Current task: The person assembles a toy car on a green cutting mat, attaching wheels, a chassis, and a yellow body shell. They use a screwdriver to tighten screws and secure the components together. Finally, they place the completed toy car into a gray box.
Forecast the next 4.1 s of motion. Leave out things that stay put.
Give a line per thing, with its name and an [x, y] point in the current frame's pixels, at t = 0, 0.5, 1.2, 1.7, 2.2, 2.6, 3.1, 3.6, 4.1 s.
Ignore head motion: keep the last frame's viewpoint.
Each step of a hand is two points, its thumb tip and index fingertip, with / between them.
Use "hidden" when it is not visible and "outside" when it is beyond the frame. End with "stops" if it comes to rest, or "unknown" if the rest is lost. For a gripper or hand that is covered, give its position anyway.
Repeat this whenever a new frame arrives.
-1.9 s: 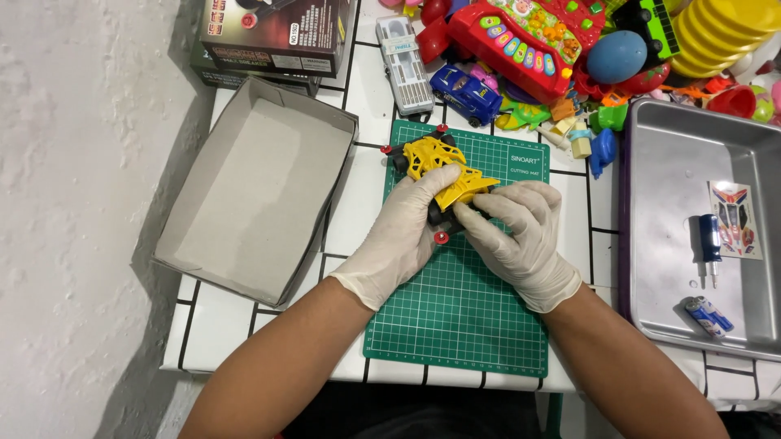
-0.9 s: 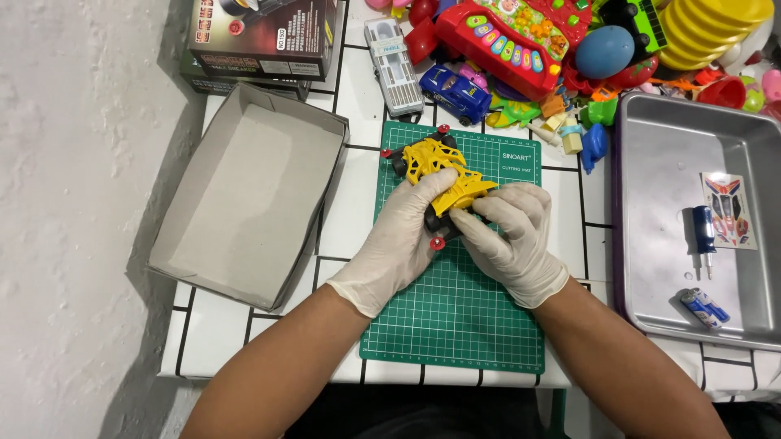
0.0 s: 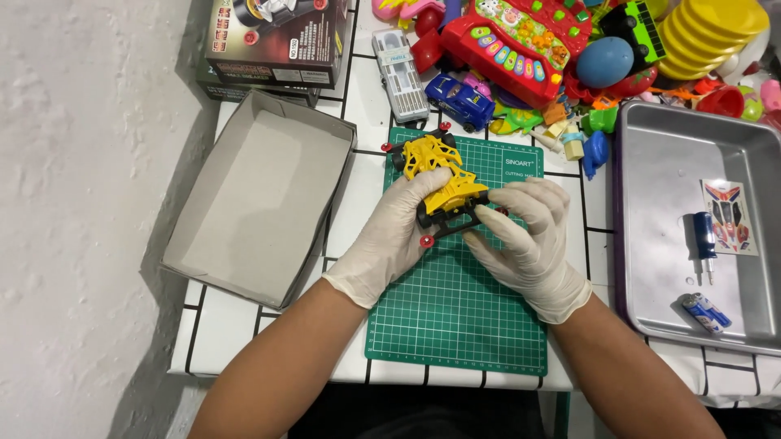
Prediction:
yellow toy car: [441, 179] [442, 180] [442, 181] [442, 180] [443, 181] [443, 182] [445, 182] [443, 179] [464, 187]
left hand: [452, 169]/[447, 161] [456, 170]/[451, 163] [458, 172]/[453, 163] [459, 172]/[455, 164] [459, 171]/[454, 164] [457, 171]/[453, 164] [456, 171]/[452, 164] [457, 175]/[451, 162] [483, 206]/[465, 169]
right hand: [466, 225]/[479, 209] [469, 223]/[461, 222] [475, 221]/[465, 220] [476, 219]/[464, 220] [477, 220]/[467, 219] [472, 220]/[474, 213] [474, 222]/[470, 211] [488, 244]/[502, 206] [511, 180]/[495, 158]

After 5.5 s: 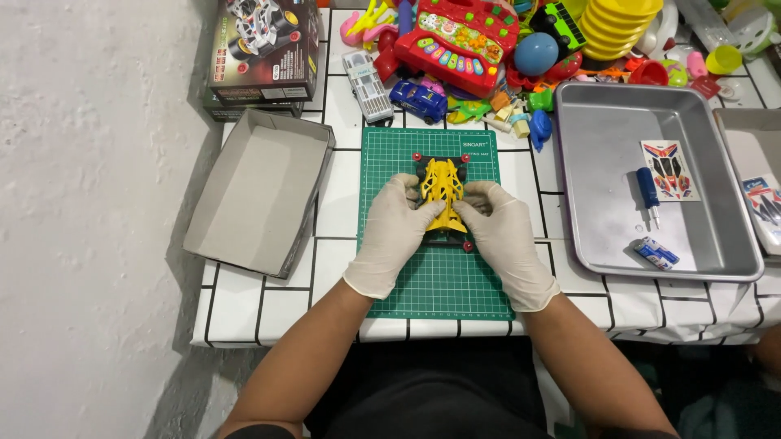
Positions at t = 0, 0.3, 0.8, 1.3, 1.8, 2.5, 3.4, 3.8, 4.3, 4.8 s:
yellow toy car: [442, 195] [442, 196] [441, 199] [441, 199] [441, 199] [441, 199] [443, 197] [444, 195] [369, 175] [307, 189]
gray cardboard box: [262, 191] [262, 191] [264, 188] [280, 197] [305, 204] stops
left hand: [446, 202]/[418, 184] [444, 203]/[413, 172] [326, 215]/[302, 189] [332, 215]/[332, 201] [362, 220]/[361, 204] [368, 215]/[353, 189] [428, 252]/[415, 197] [426, 246]/[416, 196] [346, 238]/[333, 178] [288, 249]/[275, 193]
right hand: [448, 205]/[461, 188] [451, 206]/[460, 190] [471, 194]/[472, 180] [475, 194]/[469, 186] [477, 194]/[469, 186] [488, 190]/[479, 182] [450, 249]/[468, 196] [451, 248]/[466, 197] [378, 235]/[392, 176] [309, 247]/[330, 193]

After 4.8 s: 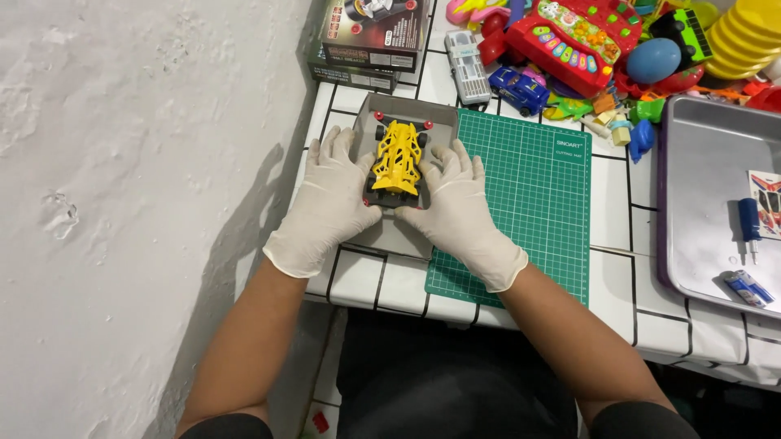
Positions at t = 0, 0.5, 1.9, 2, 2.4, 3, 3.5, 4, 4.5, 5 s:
colorful sticker sheet: [768, 204] [768, 204] [768, 204] [776, 201] [773, 200] outside [599, 168] [416, 160] [422, 178] [420, 180]
left hand: [375, 214]/[371, 158] [365, 213]/[366, 163] [730, 184]/[777, 144] [745, 180]/outside [747, 173]/outside outside [585, 162]/[575, 114] [409, 164]/[405, 127] [412, 170]/[415, 154] [388, 170]/[393, 141]
right hand: [395, 217]/[422, 167] [386, 218]/[412, 170] outside outside [768, 251]/[772, 222] outside [609, 187]/[611, 178] [489, 199]/[496, 168] [489, 202]/[491, 174] [479, 206]/[473, 194]

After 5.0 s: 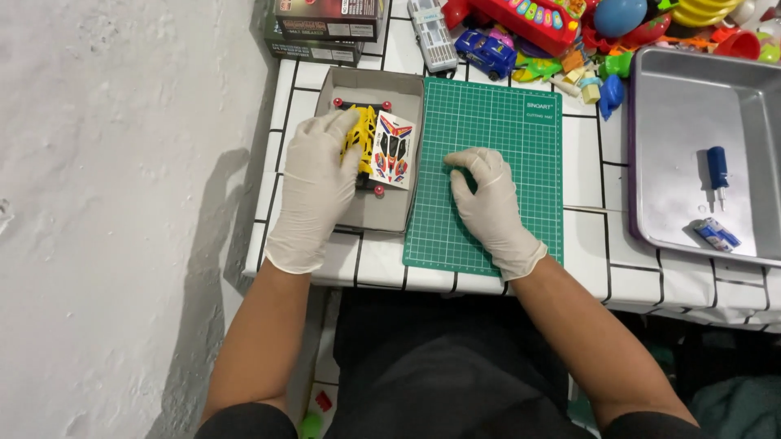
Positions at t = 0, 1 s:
left hand: [356, 142]/[358, 111] [314, 169]/[305, 147]
right hand: [454, 173]/[446, 161] [439, 180]/[441, 180]

